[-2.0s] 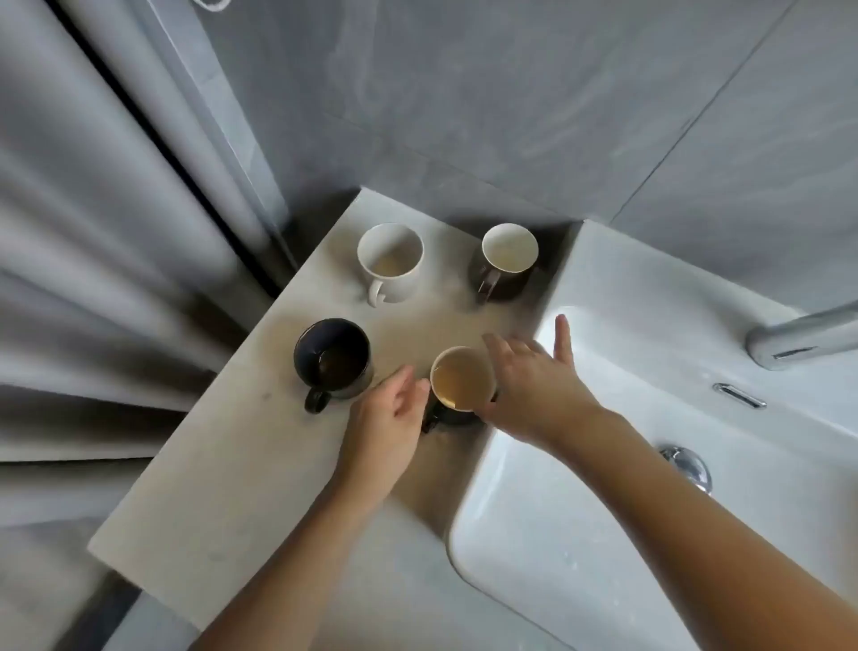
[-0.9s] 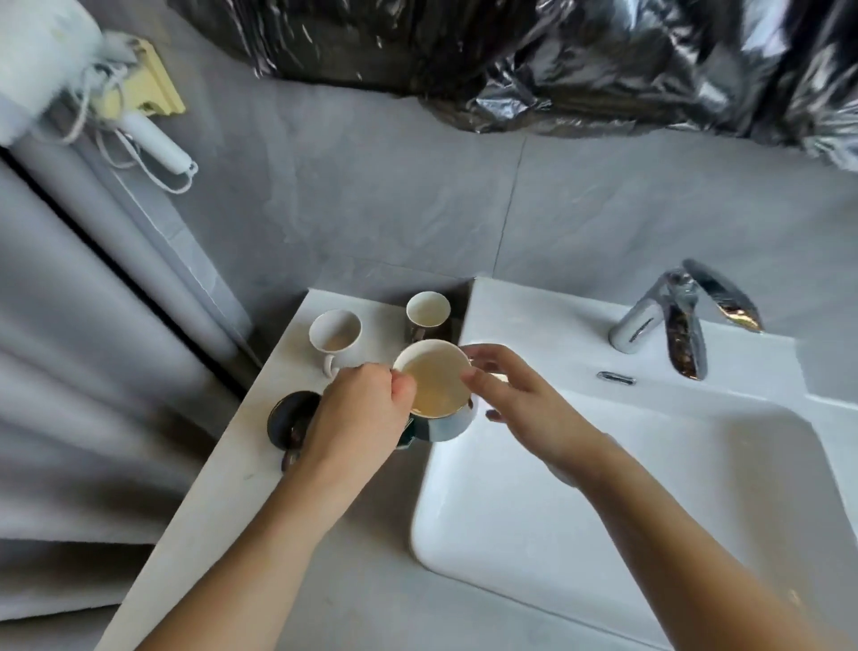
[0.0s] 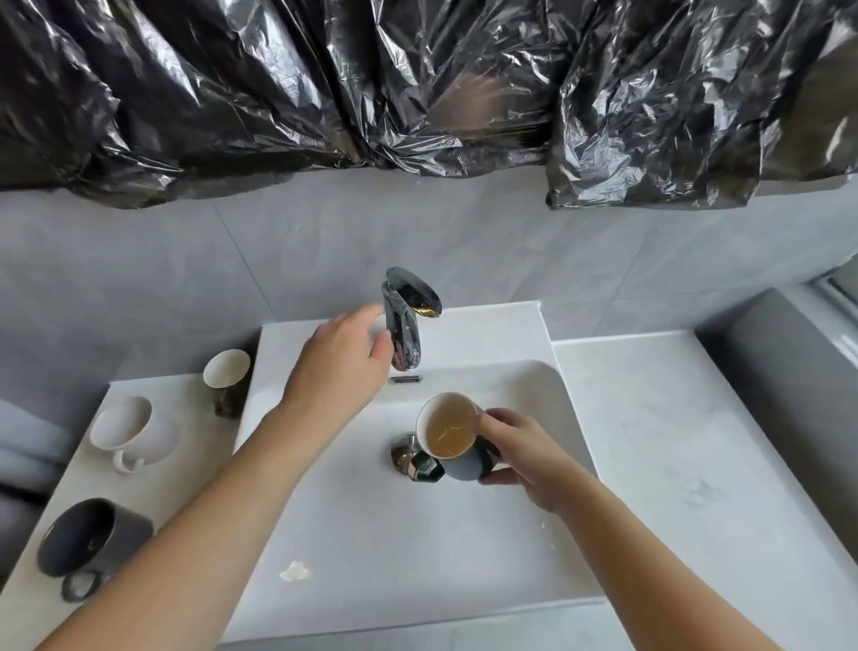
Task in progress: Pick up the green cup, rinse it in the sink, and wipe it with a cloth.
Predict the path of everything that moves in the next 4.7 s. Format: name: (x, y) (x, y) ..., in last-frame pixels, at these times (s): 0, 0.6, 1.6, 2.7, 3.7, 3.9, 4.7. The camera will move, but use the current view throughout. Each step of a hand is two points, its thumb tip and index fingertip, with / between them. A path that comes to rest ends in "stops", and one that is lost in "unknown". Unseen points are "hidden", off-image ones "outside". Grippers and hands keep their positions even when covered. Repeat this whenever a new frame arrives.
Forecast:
green cup: (456, 436) (440, 387) (431, 395) (442, 390) (432, 401) (427, 395) (430, 402)
left hand: (381, 327)/(383, 308) (409, 312)/(401, 291) (396, 393)/(393, 409) (417, 402)/(422, 413) (396, 390)/(405, 379) (391, 403)/(399, 424) (410, 428)/(410, 402)
right hand: (465, 422)/(466, 421) (444, 380)/(462, 369) (432, 400)/(452, 388) (432, 388)/(434, 399) (434, 405)/(434, 398) (431, 406)/(435, 385) (437, 393)/(440, 385)

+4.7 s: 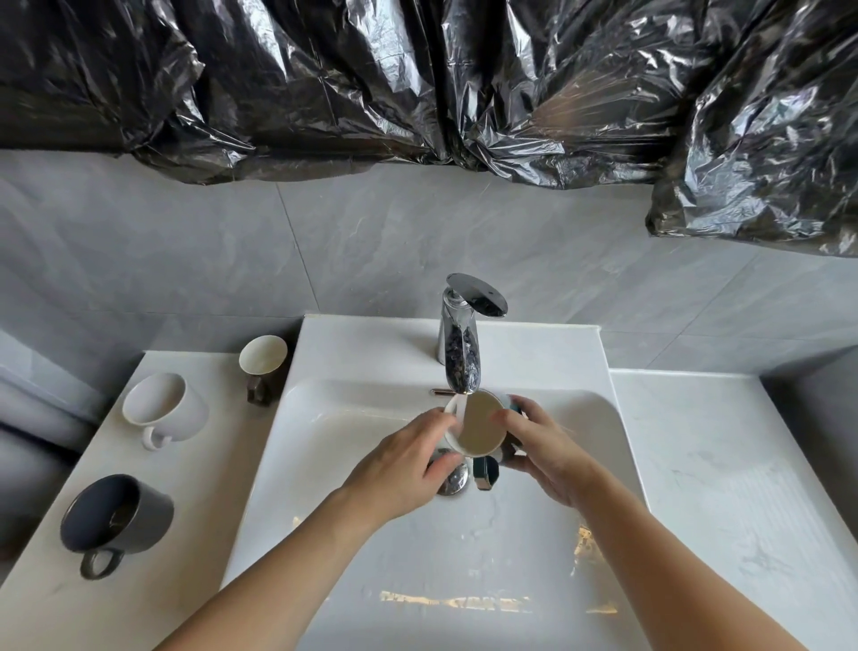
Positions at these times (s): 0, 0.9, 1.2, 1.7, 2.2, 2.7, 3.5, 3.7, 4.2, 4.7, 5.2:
green cup: (480, 427) (474, 458) (478, 454) (474, 446) (470, 445) (464, 452) (460, 443) (461, 449) (464, 444) (446, 434) (459, 428)
left hand: (457, 452)/(458, 424) (451, 424)/(450, 449) (447, 423)/(460, 447) (455, 422)/(460, 400) (439, 410)/(442, 419) (429, 417)/(432, 438) (439, 417)/(438, 439) (449, 418)/(441, 440) (443, 403)/(454, 443) (442, 475)/(437, 410) (466, 479)/(444, 394)
right hand: (487, 418)/(489, 407) (479, 422)/(493, 478) (484, 424)/(473, 447) (470, 409)/(475, 433) (463, 457)/(482, 422) (470, 443)/(457, 430) (483, 416)/(458, 429) (476, 401)/(456, 445) (479, 396)/(452, 432) (485, 465)/(466, 435) (489, 453)/(501, 459)

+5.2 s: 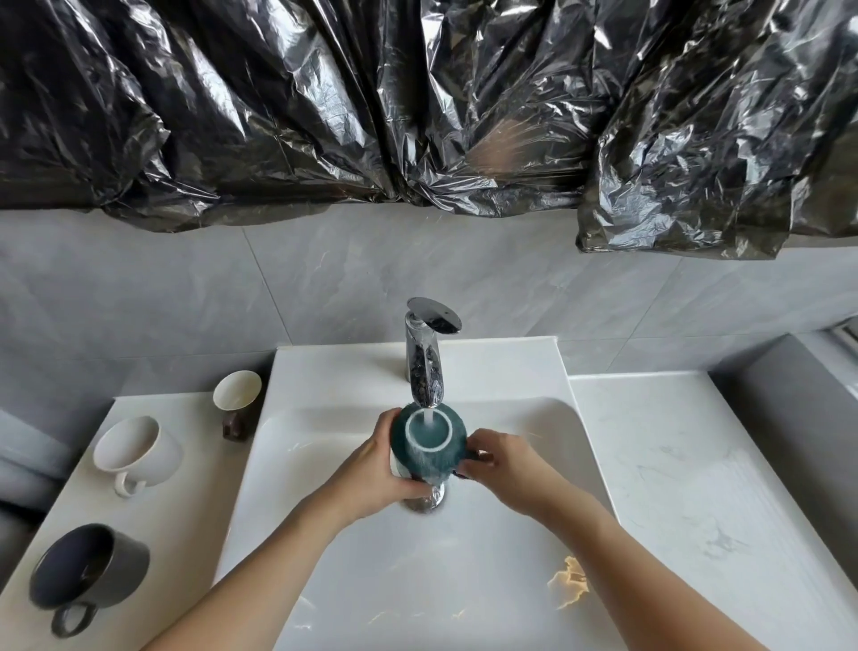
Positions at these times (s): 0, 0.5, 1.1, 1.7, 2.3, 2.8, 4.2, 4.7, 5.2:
green cup: (429, 442) (468, 451) (460, 505) (447, 551) (480, 572) (473, 577) (479, 593) (478, 582) (497, 577)
gray cloth: hidden hidden outside outside outside outside (421, 574) (424, 569) (470, 584)
left hand: (438, 490)/(413, 412) (440, 392)/(465, 332) (411, 507)/(423, 453) (399, 512)/(407, 512) outside outside (439, 562)/(469, 537) (429, 622)/(404, 589) outside/(505, 619)
right hand: (459, 463)/(471, 468) (500, 457)/(500, 477) (492, 511)/(480, 529) (441, 616)/(471, 535) (488, 576)/(485, 549) (481, 581)/(484, 556) (480, 606)/(474, 552) (499, 568)/(475, 558) (508, 567)/(484, 557)

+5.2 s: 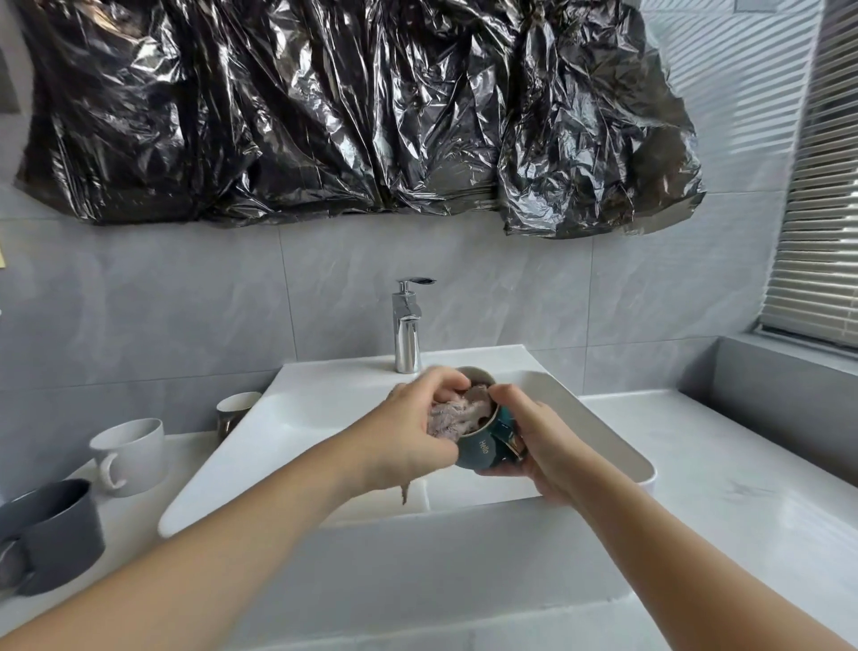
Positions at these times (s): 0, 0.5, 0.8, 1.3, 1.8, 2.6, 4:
green cup: (480, 424) (482, 427) (479, 388) (473, 390) (474, 395) (475, 395) (476, 409)
gray cloth: (453, 417) (475, 408) (477, 382) (476, 384) (476, 389) (477, 392) (475, 404)
left hand: (451, 441)/(480, 396) (449, 427)/(477, 423) (448, 412)/(462, 415) (469, 402)/(466, 412) (463, 410)/(460, 421) (437, 419)/(456, 427) (439, 427)/(462, 431)
right hand: (485, 394)/(466, 413) (486, 394)/(467, 413) (484, 360)/(466, 374) (471, 359)/(460, 379) (467, 370)/(463, 386) (470, 369)/(464, 385) (472, 393)/(467, 405)

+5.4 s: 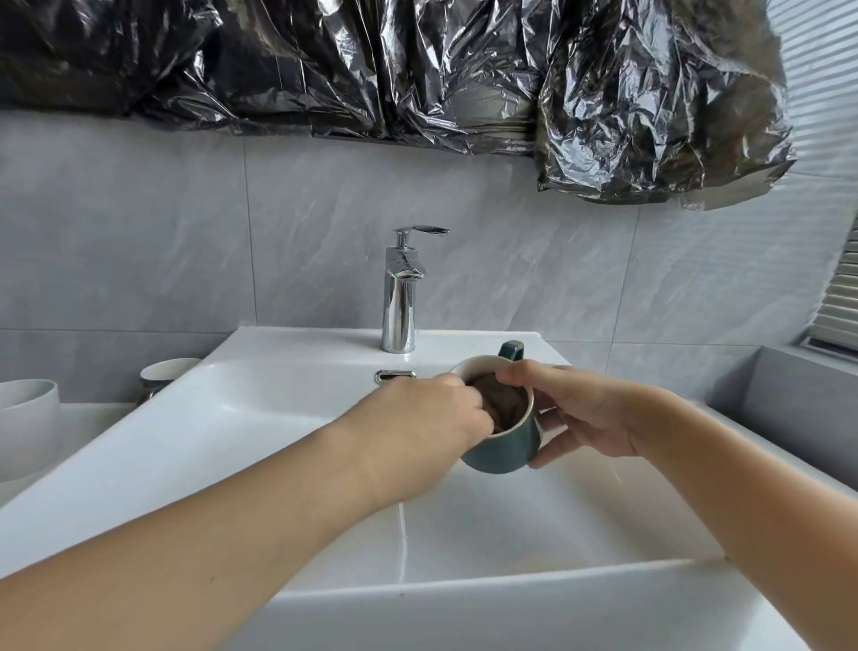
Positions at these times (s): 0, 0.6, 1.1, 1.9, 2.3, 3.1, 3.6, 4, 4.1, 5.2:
green cup: (497, 416) (503, 399) (473, 400) (492, 392) (502, 387) (514, 426) (536, 454) (553, 422) (557, 423) (569, 423)
gray cloth: (497, 403) (506, 386) (474, 397) (491, 382) (509, 383) (456, 396) (460, 415) (494, 336) (525, 358) (529, 437)
left hand: (438, 429)/(474, 445) (443, 415)/(457, 430) (419, 425)/(454, 433) (479, 431)/(490, 437) (517, 419)/(517, 427) (496, 399)/(505, 410) (499, 404)/(517, 417) (471, 302)/(477, 296) (531, 366)/(533, 355) (565, 369)/(566, 364)
right hand: (497, 385)/(489, 403) (497, 358)/(486, 382) (482, 386)/(480, 395) (496, 367)/(481, 384) (502, 366)/(493, 388) (530, 508)/(518, 384) (539, 524)/(536, 388) (538, 485)/(563, 368) (538, 483)/(568, 367) (561, 467)/(557, 374)

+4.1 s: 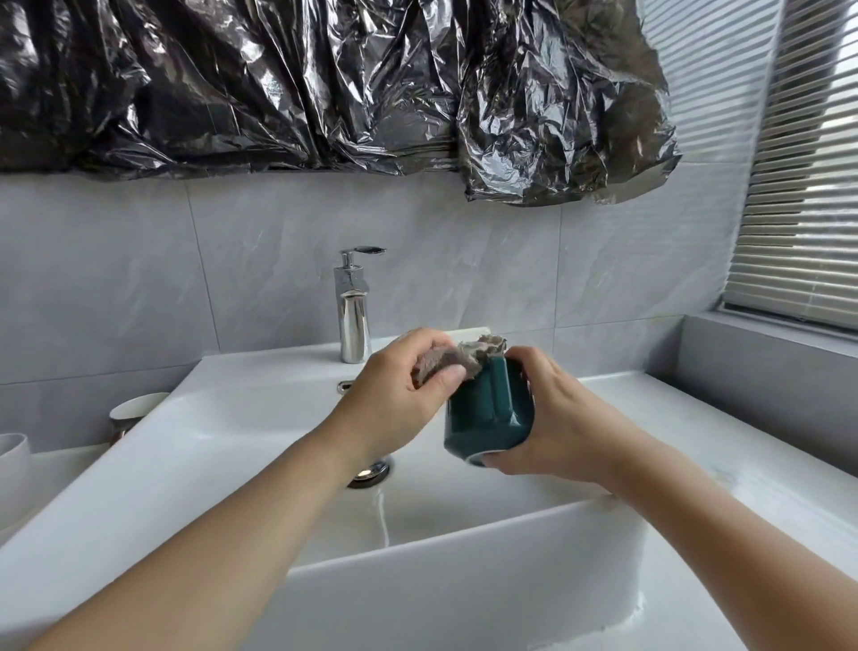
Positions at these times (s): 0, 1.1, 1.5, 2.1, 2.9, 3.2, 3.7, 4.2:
green cup: (488, 409) (501, 408) (485, 403) (500, 383) (511, 372) (477, 387) (419, 411) (409, 426)
gray cloth: (453, 358) (461, 425) (433, 429) (472, 460) (458, 484) (379, 468) (355, 473) (352, 476)
left hand: (458, 365)/(460, 356) (486, 364)/(485, 360) (438, 375)/(454, 361) (453, 378)/(436, 373) (442, 414)/(476, 402) (404, 369)/(424, 347) (389, 373)/(391, 379) (395, 382)/(388, 389)
right hand: (475, 462)/(494, 361) (497, 446)/(487, 367) (470, 452)/(484, 357) (498, 431)/(507, 336) (490, 419)/(526, 337) (456, 449)/(484, 341) (421, 470)/(418, 364) (398, 482)/(400, 362)

